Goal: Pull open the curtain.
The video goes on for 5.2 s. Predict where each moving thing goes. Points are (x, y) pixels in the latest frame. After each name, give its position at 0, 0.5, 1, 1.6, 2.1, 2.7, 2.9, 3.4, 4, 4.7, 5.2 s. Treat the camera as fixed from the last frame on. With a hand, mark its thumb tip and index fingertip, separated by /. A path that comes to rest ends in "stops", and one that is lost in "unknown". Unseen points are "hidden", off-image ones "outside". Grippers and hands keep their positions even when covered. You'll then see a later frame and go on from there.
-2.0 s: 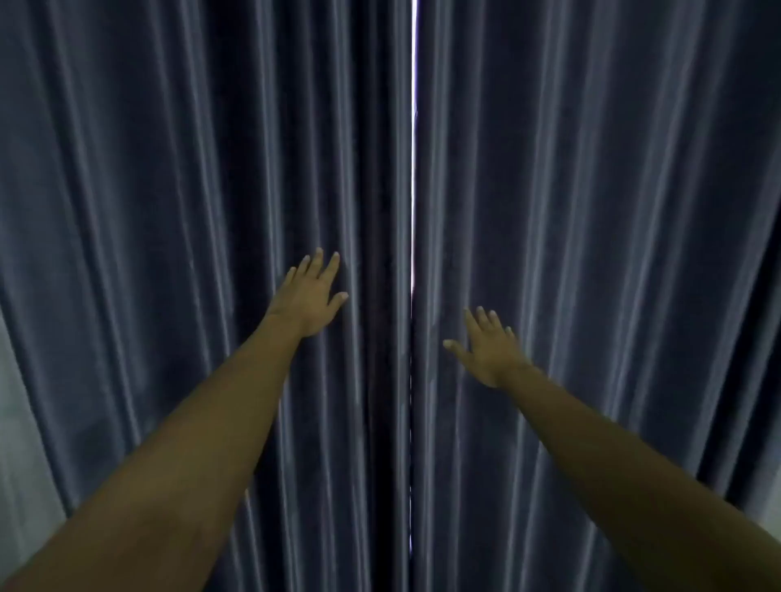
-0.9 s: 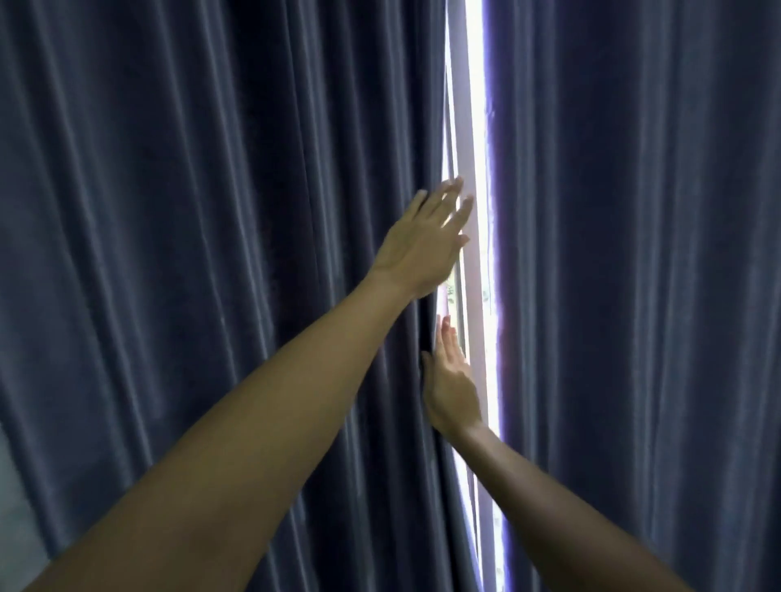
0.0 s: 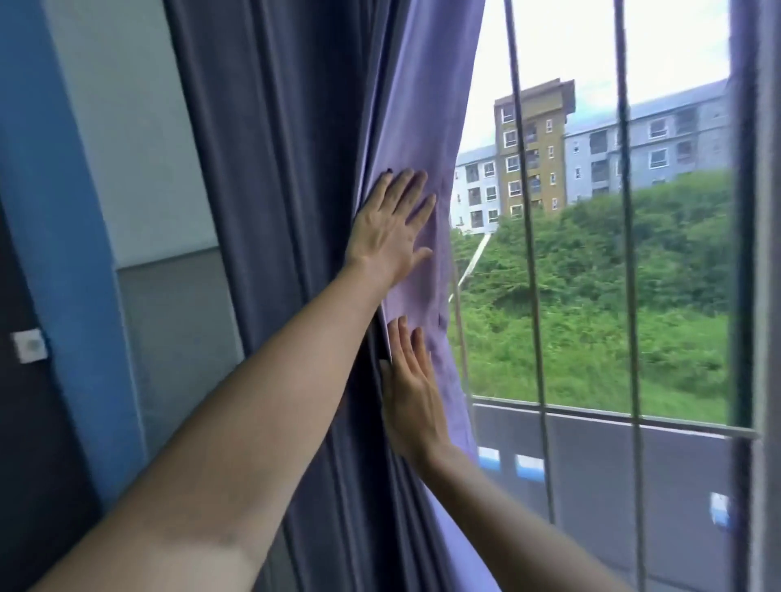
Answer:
purple curtain: (348, 256) (281, 295) (239, 296) (248, 317) (269, 325) (317, 275) (317, 275) hidden hidden hidden hidden
left hand: (437, 241)/(437, 183) (300, 259)/(298, 212) (235, 265)/(230, 223) (248, 289)/(243, 246) (263, 272)/(263, 265) (377, 256)/(379, 246) (475, 226)/(478, 206) outside outside unknown
right hand: (388, 361)/(396, 323) (262, 356)/(269, 322) (195, 347)/(208, 319) (216, 365)/(220, 333) (242, 398)/(251, 361) (394, 399)/(394, 394) (523, 375)/(518, 364) outside outside unknown

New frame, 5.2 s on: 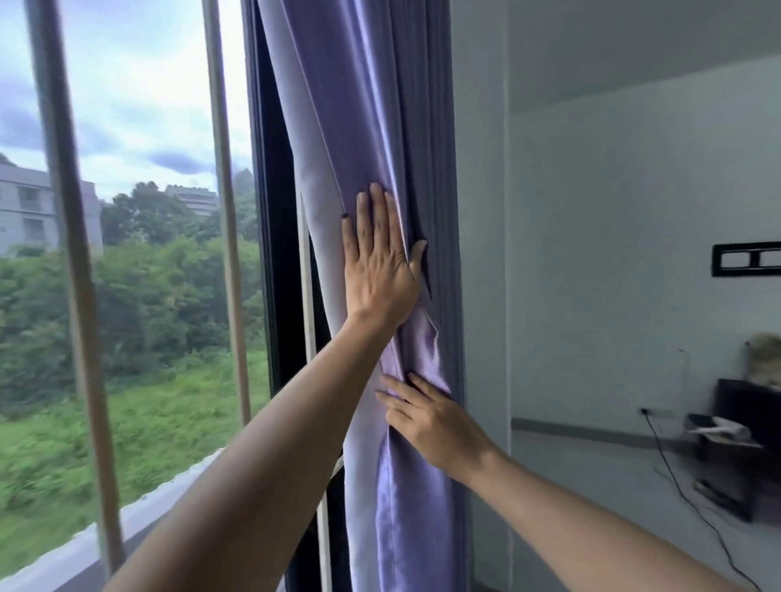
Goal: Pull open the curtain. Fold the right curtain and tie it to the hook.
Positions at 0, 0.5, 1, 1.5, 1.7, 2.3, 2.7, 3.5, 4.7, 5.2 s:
purple curtain: (417, 330) (435, 329) (451, 323) (443, 342) (443, 348) (434, 407) (426, 494) (459, 395) (433, 486) (437, 486)
left hand: (417, 236)/(379, 193) (442, 243)/(413, 211) (458, 243)/(432, 215) (452, 256)/(425, 225) (462, 278)/(431, 240) (425, 376)/(421, 334) (398, 432)/(375, 368) (401, 367)/(368, 307) (372, 519)/(338, 484) (396, 546)/(388, 545)
right hand: (402, 407)/(391, 417) (412, 402)/(395, 381) (411, 404)/(406, 366) (413, 418)/(406, 378) (415, 429)/(407, 386) (410, 546)/(387, 490) outside (489, 454)/(474, 414) (427, 565)/(416, 556) outside

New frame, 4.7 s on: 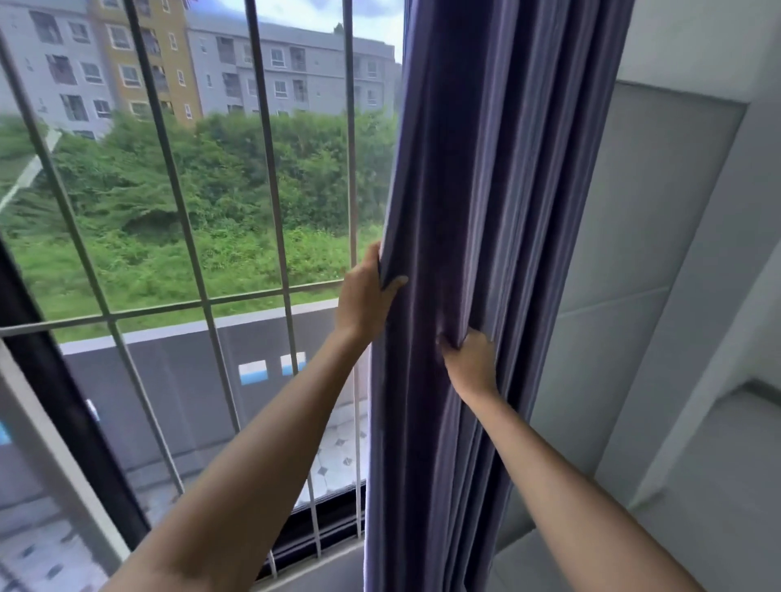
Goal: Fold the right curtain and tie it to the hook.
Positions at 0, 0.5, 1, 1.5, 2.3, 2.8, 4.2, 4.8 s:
purple curtain: (464, 287) (470, 291) (481, 280) (458, 298) (465, 294) (472, 287) (458, 302) (468, 293)
left hand: (398, 273)/(383, 244) (403, 291)/(409, 298) (425, 299)/(421, 287) (379, 298)/(384, 311) (384, 296)/(393, 297) (425, 299)/(410, 286) (391, 304)/(397, 290) (401, 318)/(407, 303)
right hand: (442, 333)/(441, 329) (441, 406)/(441, 360) (409, 422)/(400, 377) (481, 194)/(521, 160) (416, 402)/(407, 367) (402, 412)/(390, 376) (416, 422)/(406, 421) (402, 427)/(395, 423)

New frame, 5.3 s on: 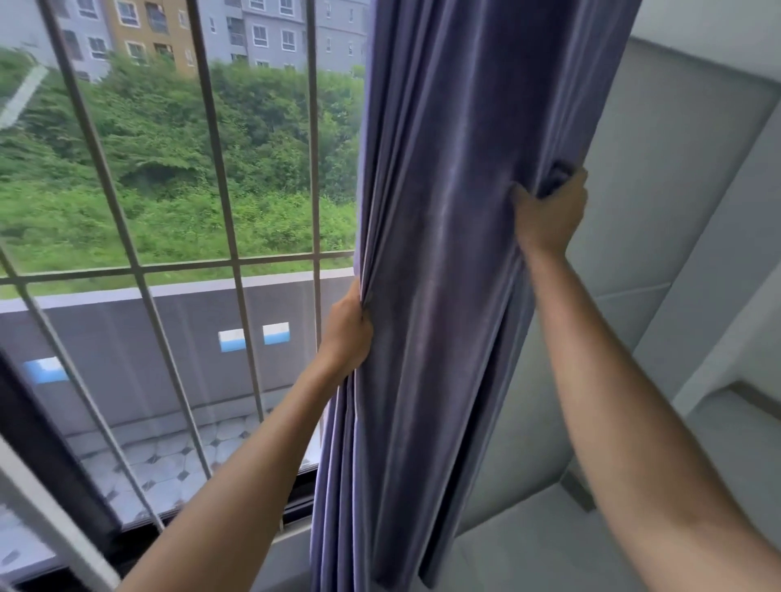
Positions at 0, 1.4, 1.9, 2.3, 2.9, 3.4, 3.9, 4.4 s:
purple curtain: (439, 281) (433, 285) (428, 272) (424, 252) (403, 267) (414, 275) (430, 294) (431, 286)
left hand: (357, 304)/(368, 287) (388, 322)/(391, 289) (344, 322)/(366, 284) (353, 322)/(375, 290) (377, 322)/(395, 282) (411, 331)/(409, 294) (406, 347)/(421, 334) (413, 342)/(429, 341)
right hand: (510, 186)/(549, 175) (376, 410)/(368, 375) (523, 192)/(577, 177) (454, 298)/(452, 281) (399, 400)/(392, 361) (388, 402)/(381, 367) (382, 389)/(428, 355) (408, 398)/(423, 361)

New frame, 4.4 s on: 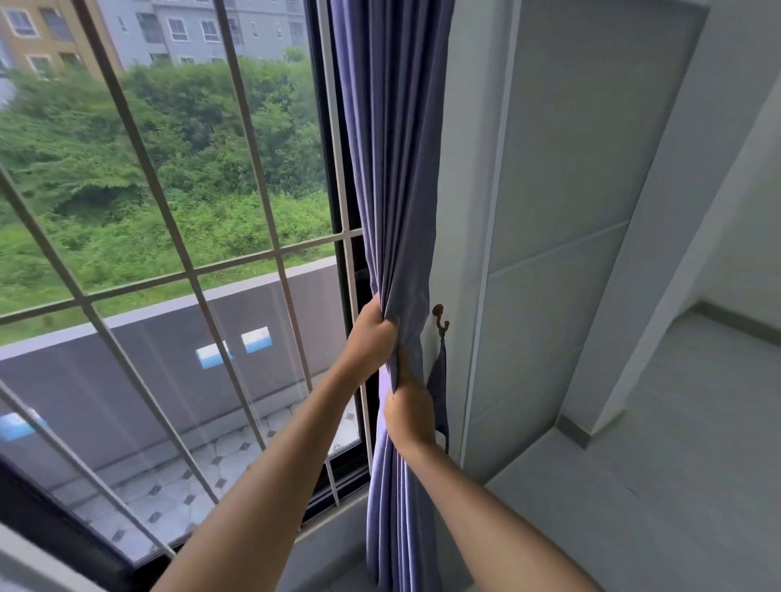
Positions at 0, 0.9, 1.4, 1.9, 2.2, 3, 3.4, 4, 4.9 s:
purple curtain: (398, 262) (410, 269) (428, 253) (418, 251) (418, 243) (428, 245) (421, 255) (420, 255) (411, 271)
left hand: (390, 321)/(405, 318) (401, 345)/(388, 319) (430, 329)/(428, 317) (440, 350)/(441, 333) (429, 355)/(440, 334) (440, 342)/(443, 323) (429, 341)/(398, 321) (447, 340)/(395, 302) (421, 337)/(403, 350)
right hand: (396, 377)/(404, 338) (413, 403)/(414, 405) (424, 391)/(426, 387) (417, 384)/(419, 388) (411, 383)/(412, 375) (410, 358)/(435, 330) (417, 378)/(424, 382) (397, 397)/(414, 383) (410, 393)/(417, 391)

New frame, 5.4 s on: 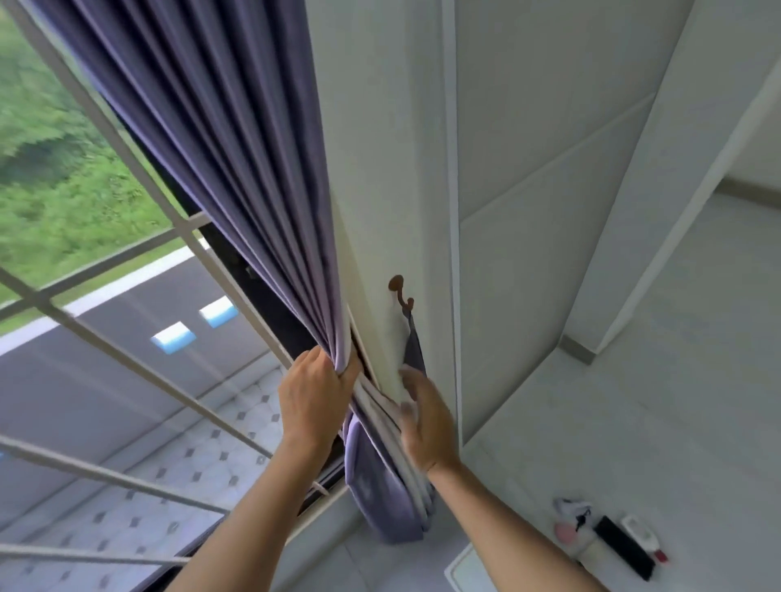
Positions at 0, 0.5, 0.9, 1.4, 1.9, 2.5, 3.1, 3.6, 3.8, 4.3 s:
purple curtain: (287, 232) (295, 251) (317, 250) (326, 229) (317, 220) (306, 201) (309, 215) (303, 220) (309, 222) (318, 227)
purple fabric tieback: (414, 356) (408, 367) (419, 436) (383, 485) (357, 472) (319, 462) (334, 456) (345, 443) (346, 445) (350, 415)
left hand: (356, 352)/(335, 375) (363, 353)/(339, 383) (366, 354)/(351, 370) (361, 369)/(353, 384) (364, 366)/(356, 382) (353, 358)/(347, 367) (354, 361)/(345, 377) (368, 349)/(345, 378) (376, 363)/(351, 378) (369, 463)/(379, 432)
right hand: (402, 396)/(395, 372) (401, 378)/(406, 382) (410, 423)/(417, 442) (377, 478)/(377, 480) (334, 501)/(329, 466) (338, 428)/(361, 408) (355, 399)/(355, 411) (361, 385)/(358, 395) (365, 385)/(366, 391) (373, 392)/(373, 396)

